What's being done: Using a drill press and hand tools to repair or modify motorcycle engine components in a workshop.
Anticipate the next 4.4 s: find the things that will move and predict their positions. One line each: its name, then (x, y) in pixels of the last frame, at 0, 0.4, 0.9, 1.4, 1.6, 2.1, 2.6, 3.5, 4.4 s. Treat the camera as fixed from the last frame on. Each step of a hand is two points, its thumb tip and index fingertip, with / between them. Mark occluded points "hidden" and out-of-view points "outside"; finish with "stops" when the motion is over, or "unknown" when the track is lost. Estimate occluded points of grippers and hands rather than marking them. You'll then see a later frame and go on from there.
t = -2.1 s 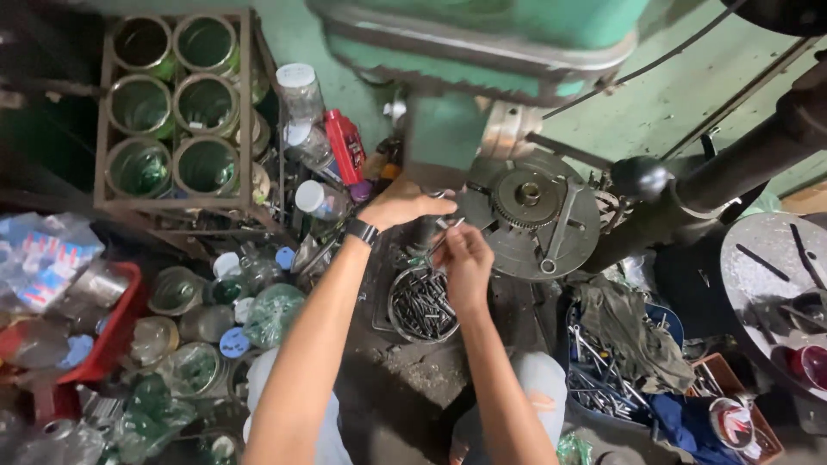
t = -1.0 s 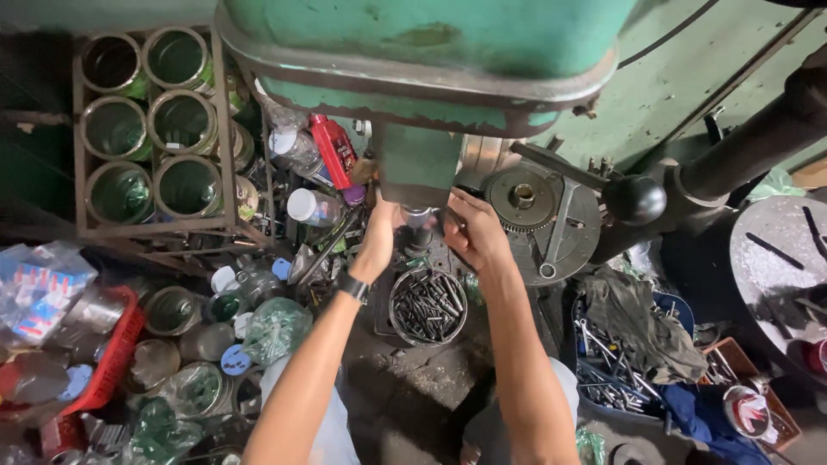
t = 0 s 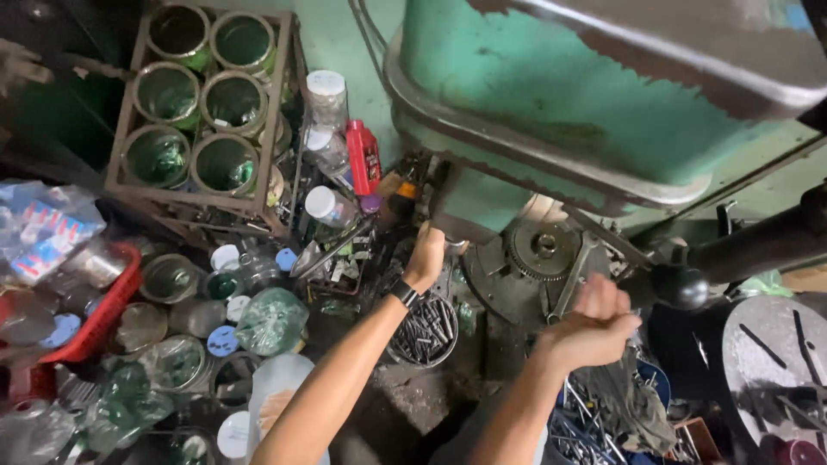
steel gear with hub: (543, 247) (543, 247) (543, 247) (543, 247) (543, 247) (543, 247) (543, 247) (531, 238) (472, 364)
round slotted drill press table: (532, 265) (532, 265) (532, 265) (532, 265) (532, 265) (532, 265) (532, 265) (523, 252) (443, 254)
steel drill chuck: (454, 244) (454, 238) (440, 240) (443, 236) (446, 238) (449, 225) stops
left hand: (436, 216)/(448, 221) (436, 217)/(443, 219) (421, 208)/(440, 218) (424, 212)/(436, 223) (431, 213)/(437, 222) (393, 269)/(400, 256) (418, 294)/(423, 305) (480, 301)/(506, 318) (358, 242)/(365, 261)
right hand: (528, 189)/(534, 185) (494, 231)/(501, 224) (610, 303)/(593, 277) (525, 215)/(509, 207) (474, 235)/(479, 233) (432, 357)/(436, 356) (446, 371)/(445, 357) (501, 259)/(557, 229) (451, 408)/(500, 343)

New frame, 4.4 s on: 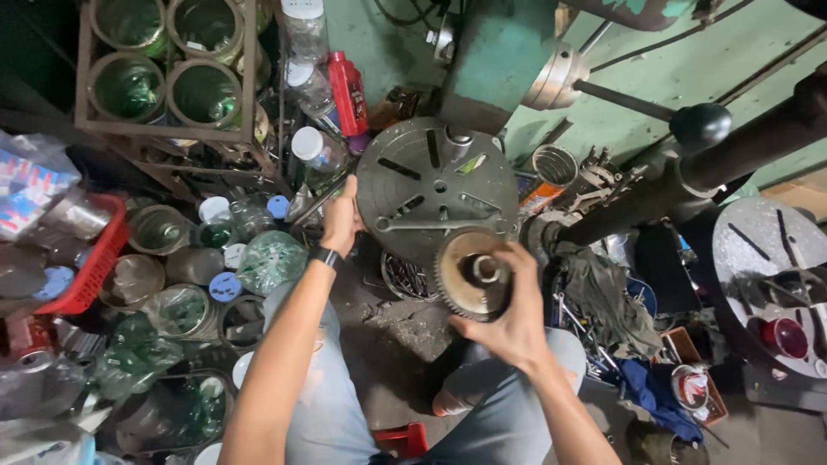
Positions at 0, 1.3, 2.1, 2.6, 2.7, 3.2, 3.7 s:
steel gear with hub: (477, 273) (453, 243) (412, 179) (418, 175) (421, 173) (430, 165) (445, 158)
round slotted drill press table: (437, 189) (457, 191) stops
left hand: (351, 181)/(359, 201) (387, 218)/(380, 202) (429, 232)/(387, 149) (442, 230)/(398, 153) (444, 227)/(399, 151) (458, 217)/(407, 146) (469, 214)/(418, 136)
right hand: (458, 317)/(502, 252) (429, 277)/(474, 227) (561, 203)/(559, 190) (582, 145)/(584, 133) (586, 175)/(585, 170) (592, 148)/(598, 138) (583, 200)/(567, 214)

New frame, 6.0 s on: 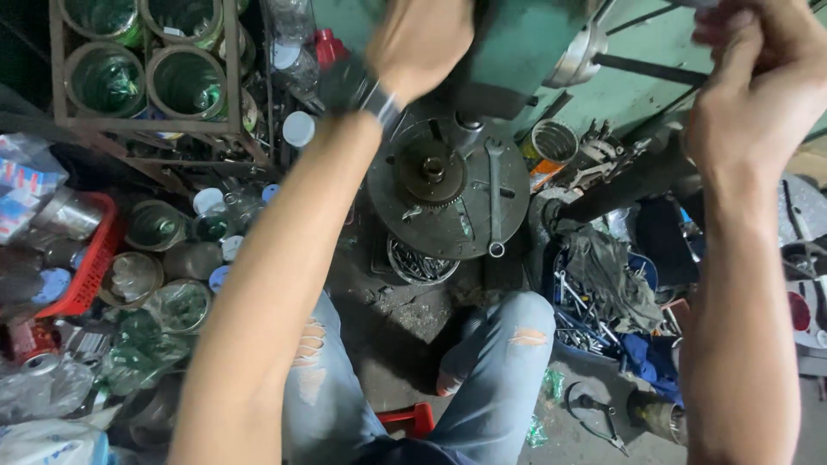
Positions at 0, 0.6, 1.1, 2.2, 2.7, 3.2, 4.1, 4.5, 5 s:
feed lever with black knob: (653, 70) (697, 92) (671, 128) (638, 151) (628, 156) (624, 156) stops
right hand: (751, 41)/(719, 32) (671, 113)/(685, 138) (628, 149)/(626, 164) (626, 180)/(598, 177) (625, 186)/(600, 186) (622, 185)/(597, 182) (619, 183)/(596, 179) stops

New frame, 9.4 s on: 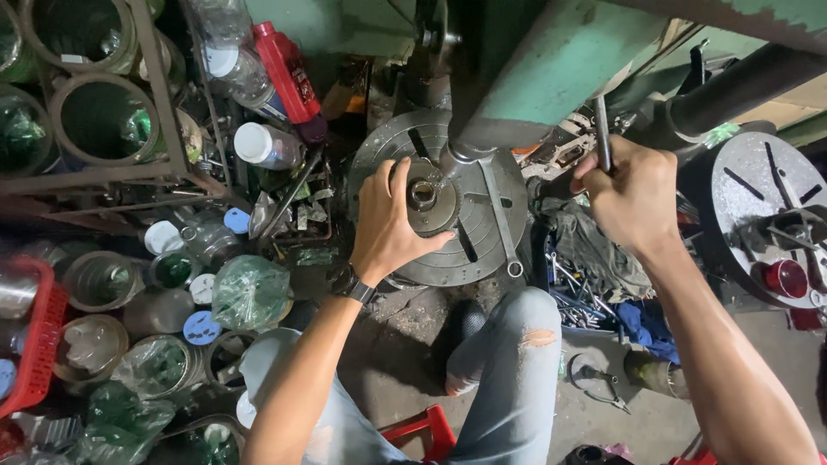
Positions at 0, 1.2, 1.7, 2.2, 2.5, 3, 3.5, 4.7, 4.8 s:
steel gear with hub: (424, 196) (422, 197) (423, 197) (389, 203) (388, 203) (383, 206) (416, 203) (431, 207) (432, 208)
combination wrench: (499, 214) (499, 214) (499, 214) (517, 201) (484, 225) (482, 231) (460, 179) (499, 212) (499, 212)
feed lever with black knob: (605, 151) (601, 152) (638, 118) (683, 76) (683, 76) (683, 76) (683, 76) (675, 142) (671, 142)
left hand: (448, 233)/(404, 157) (448, 233)/(403, 158) (448, 233)/(405, 158) (409, 243)/(365, 166) (407, 243)/(365, 168) (406, 245)/(363, 167) (437, 242)/(380, 167) (449, 247)/(410, 170) (449, 247)/(409, 170)
right hand: (598, 174)/(584, 174) (596, 173)/(580, 172) (719, 116)/(688, 126) (522, 246)/(522, 239) (517, 247)/(514, 237) (520, 236)/(518, 225) (484, 201)/(491, 191) (643, 187)/(639, 192) (641, 185)/(629, 190)

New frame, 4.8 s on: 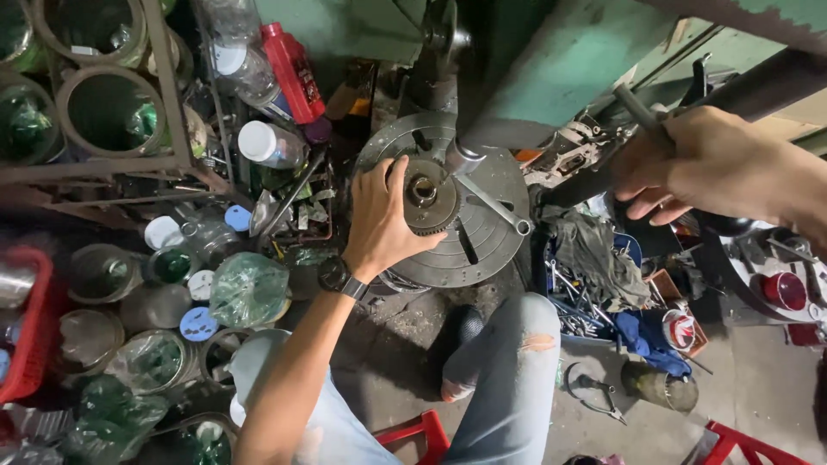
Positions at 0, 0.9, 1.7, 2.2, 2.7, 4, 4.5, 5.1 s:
feed lever with black knob: (655, 129) (623, 152) (616, 156) stops
right hand: (626, 172)/(616, 178) (594, 169)/(586, 179) (587, 170)/(602, 210) (588, 170)/(594, 202) (587, 171)/(594, 202) (586, 167)/(596, 202) stops

